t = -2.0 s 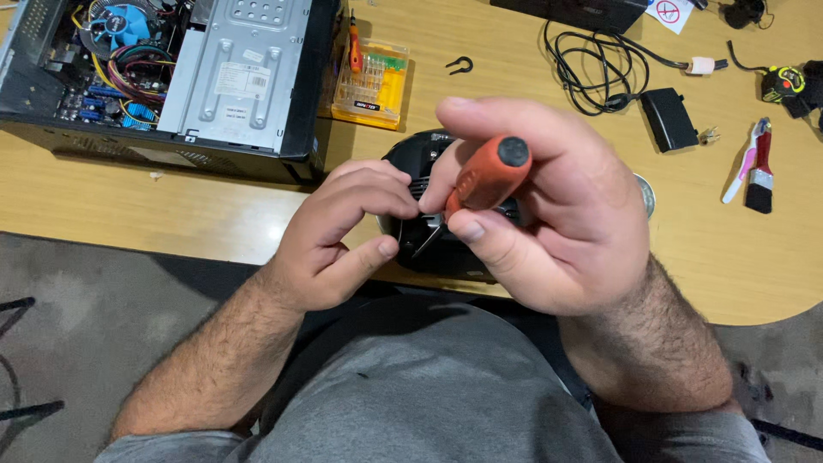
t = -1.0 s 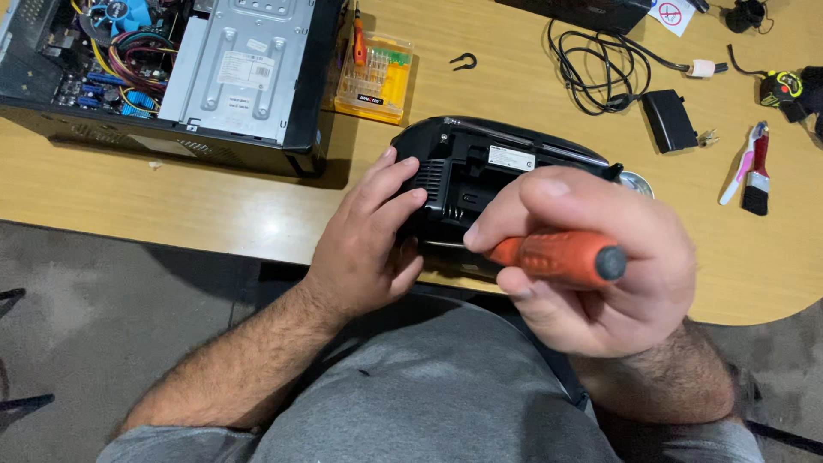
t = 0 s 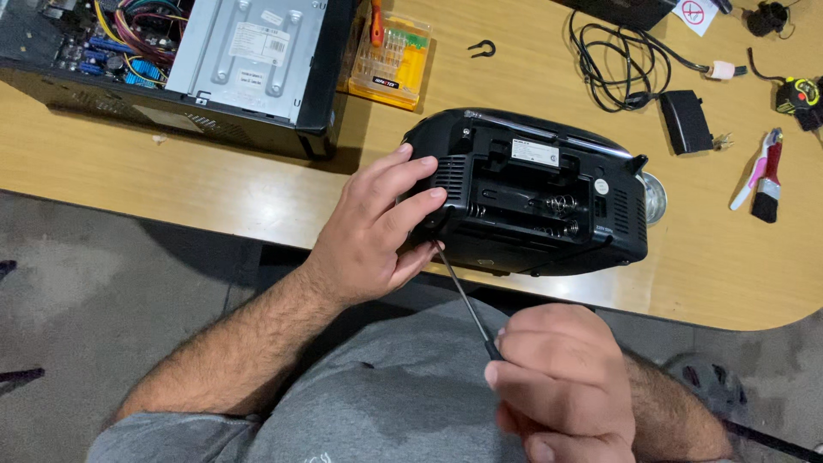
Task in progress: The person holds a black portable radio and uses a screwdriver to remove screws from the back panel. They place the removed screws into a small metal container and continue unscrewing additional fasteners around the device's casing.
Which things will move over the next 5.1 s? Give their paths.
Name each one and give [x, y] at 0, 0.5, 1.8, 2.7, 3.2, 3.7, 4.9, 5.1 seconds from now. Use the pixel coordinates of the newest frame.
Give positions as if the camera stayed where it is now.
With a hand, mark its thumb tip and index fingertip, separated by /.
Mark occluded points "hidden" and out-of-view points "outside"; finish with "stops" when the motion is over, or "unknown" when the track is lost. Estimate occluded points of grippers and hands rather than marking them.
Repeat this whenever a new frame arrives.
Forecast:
long orange-handled screwdriver: [495, 354] [497, 365] [511, 370] [561, 388] [583, 395] [680, 334] outside outside
left hand: [440, 239]/[440, 195] [443, 238]/[439, 195] [441, 240]/[426, 197] [472, 320]/[458, 314] [525, 397]/[520, 391] [535, 372]/[548, 342] [439, 162]/[465, 159] [430, 179]/[454, 165]
right hand: [509, 418]/[510, 396] [506, 438]/[497, 387] [520, 431]/[517, 393] [624, 393]/[612, 402] [551, 399]/[522, 375] [679, 329]/[639, 321] outside outside

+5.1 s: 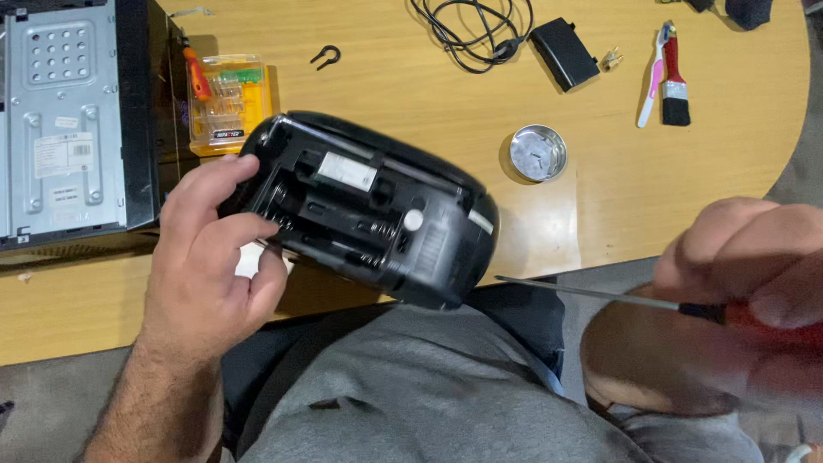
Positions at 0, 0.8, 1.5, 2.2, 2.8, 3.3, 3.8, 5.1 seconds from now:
long orange-handled screwdriver: [705, 311] [614, 320] [578, 243] [621, 246] [617, 230] [614, 202] [605, 194] [600, 201]
left hand: [263, 239]/[270, 223] [303, 252]/[271, 214] [319, 260]/[270, 233] [321, 277]/[280, 254] [322, 276]/[277, 253] [317, 274]/[273, 255] stops
right hand: [791, 317]/[767, 307] [639, 358]/[717, 303] [672, 237]/[641, 190] [704, 225]/[644, 216] [747, 224]/[647, 193] [754, 180]/[645, 155] [687, 175]/[646, 159] [681, 195]/[651, 160]

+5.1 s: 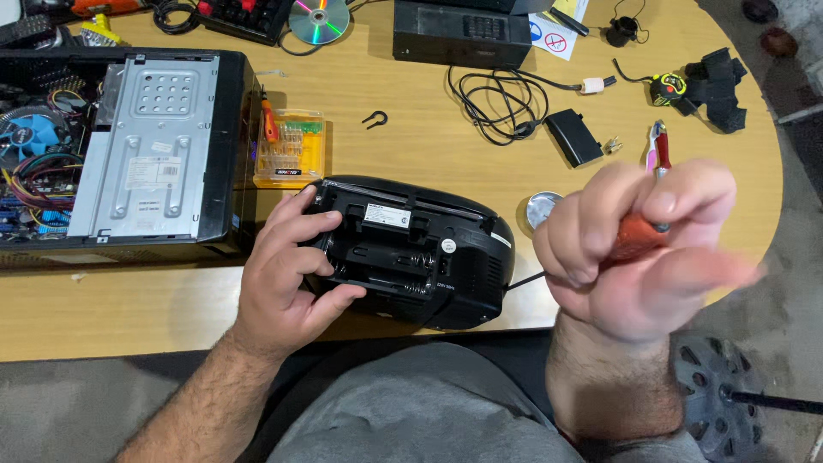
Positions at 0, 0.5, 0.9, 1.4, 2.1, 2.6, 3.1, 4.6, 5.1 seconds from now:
long orange-handled screwdriver: [620, 242] [594, 235] [591, 232] [591, 221] [589, 218] [597, 225] [586, 226] [586, 212] [660, 219]
right hand: [675, 240]/[655, 217] [647, 241]/[640, 210] [656, 225]/[648, 194] [653, 206]/[653, 178] [641, 192]/[656, 178] [688, 218]/[649, 179] [644, 211]/[645, 172] [593, 205]/[657, 153] [693, 199]/[700, 175]

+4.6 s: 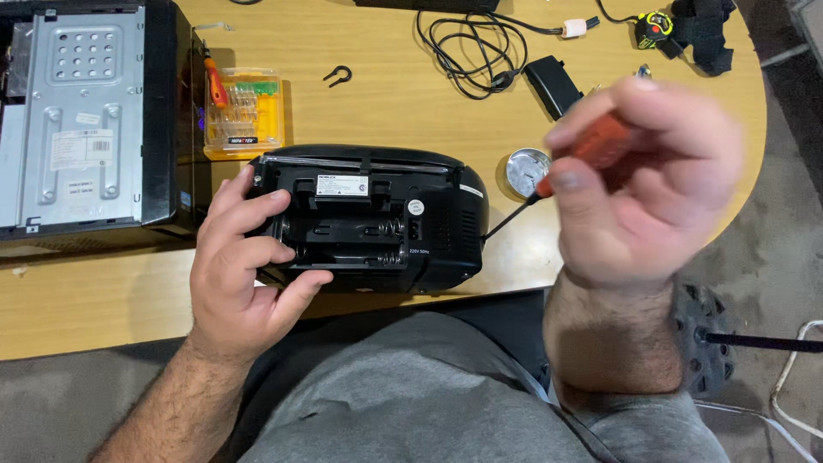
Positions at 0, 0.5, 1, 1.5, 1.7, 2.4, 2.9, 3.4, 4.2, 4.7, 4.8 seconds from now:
black portable radio: [363, 220] [364, 220] [365, 219] [364, 219] [365, 221] [366, 218] [362, 221] [358, 222] [375, 228] [353, 232] [349, 231]
long orange-handled screwdriver: [566, 167] [648, 171] [563, 177] [581, 174] [556, 179] [576, 170] [595, 152] [632, 166] [599, 158] [558, 187] [552, 191]
left hand: [328, 275]/[285, 255] [330, 273]/[287, 254] [329, 272]/[287, 254] [328, 274]/[286, 256] [330, 275]/[288, 254] [336, 279]/[295, 255] [309, 293]/[234, 224] [304, 306]/[234, 185] [324, 327]/[238, 213] [326, 345]/[235, 233] [321, 345]/[230, 236]
right hand: [573, 159]/[647, 91] [688, 144]/[695, 116] [560, 175]/[622, 107] [590, 157]/[674, 97] [564, 181]/[609, 106] [616, 160]/[652, 112] [594, 137]/[703, 34] [652, 144]/[728, 77] [596, 139]/[597, 126] unknown

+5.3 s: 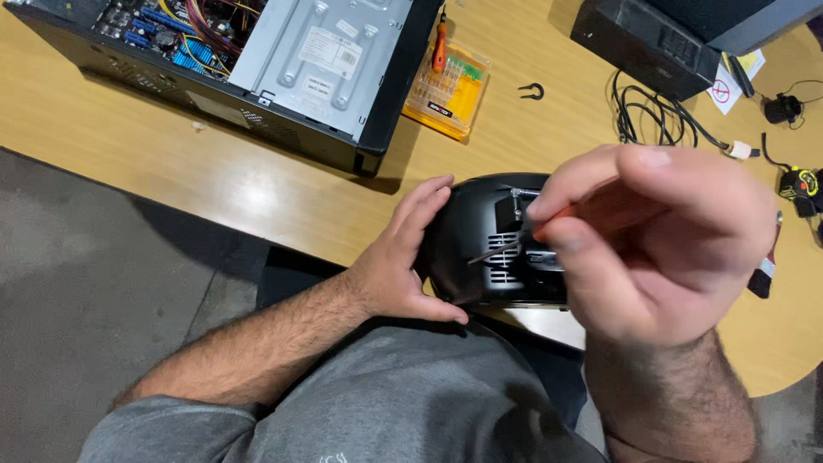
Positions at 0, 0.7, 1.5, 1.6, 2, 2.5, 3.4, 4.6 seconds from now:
black portable radio: [530, 247] [538, 279] [540, 273] [530, 282] [515, 291] [498, 280] [469, 258] [565, 247]
long orange-handled screwdriver: [545, 229] [598, 237] [595, 223] [590, 221] [586, 229] [549, 268] [584, 263] hidden
left hand: [463, 325]/[449, 191] [506, 272]/[517, 272] [517, 265]/[497, 256] [515, 265]/[495, 257] [503, 279]/[499, 266] [491, 319]/[455, 183] [476, 316]/[448, 189] [474, 310]/[444, 190]
right hand: [567, 229]/[639, 153] [669, 235]/[642, 203] [664, 214]/[652, 198] [674, 222]/[646, 204] [636, 213]/[608, 203] [663, 231]/[603, 230] [654, 274]/[611, 244] [668, 259]/[620, 260]

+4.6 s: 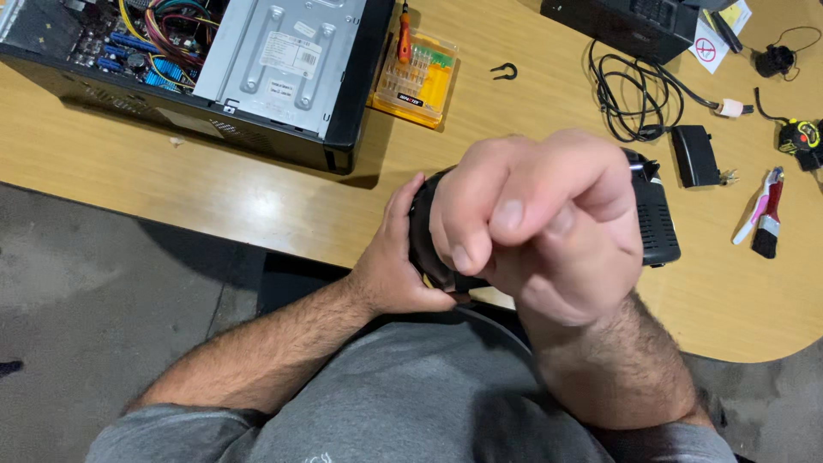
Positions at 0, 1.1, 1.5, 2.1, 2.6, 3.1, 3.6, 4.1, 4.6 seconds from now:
black portable radio: [540, 225] [548, 220] [543, 226] [524, 236] [545, 249] stops
left hand: [458, 297]/[415, 180] [463, 293]/[417, 177] [455, 294]/[412, 172] [461, 285]/[459, 174] [493, 220]/[478, 213] [490, 238]/[471, 231] [486, 225]/[486, 236] [488, 232]/[485, 228] [492, 240]/[474, 231]
right hand: [551, 213]/[512, 220] [493, 253]/[504, 206] [459, 243]/[486, 193] [555, 141]/[526, 105] [612, 171]/[548, 115] [580, 172]/[532, 112] [560, 165]/[530, 97] [559, 171]/[529, 99] [560, 175]/[527, 95]

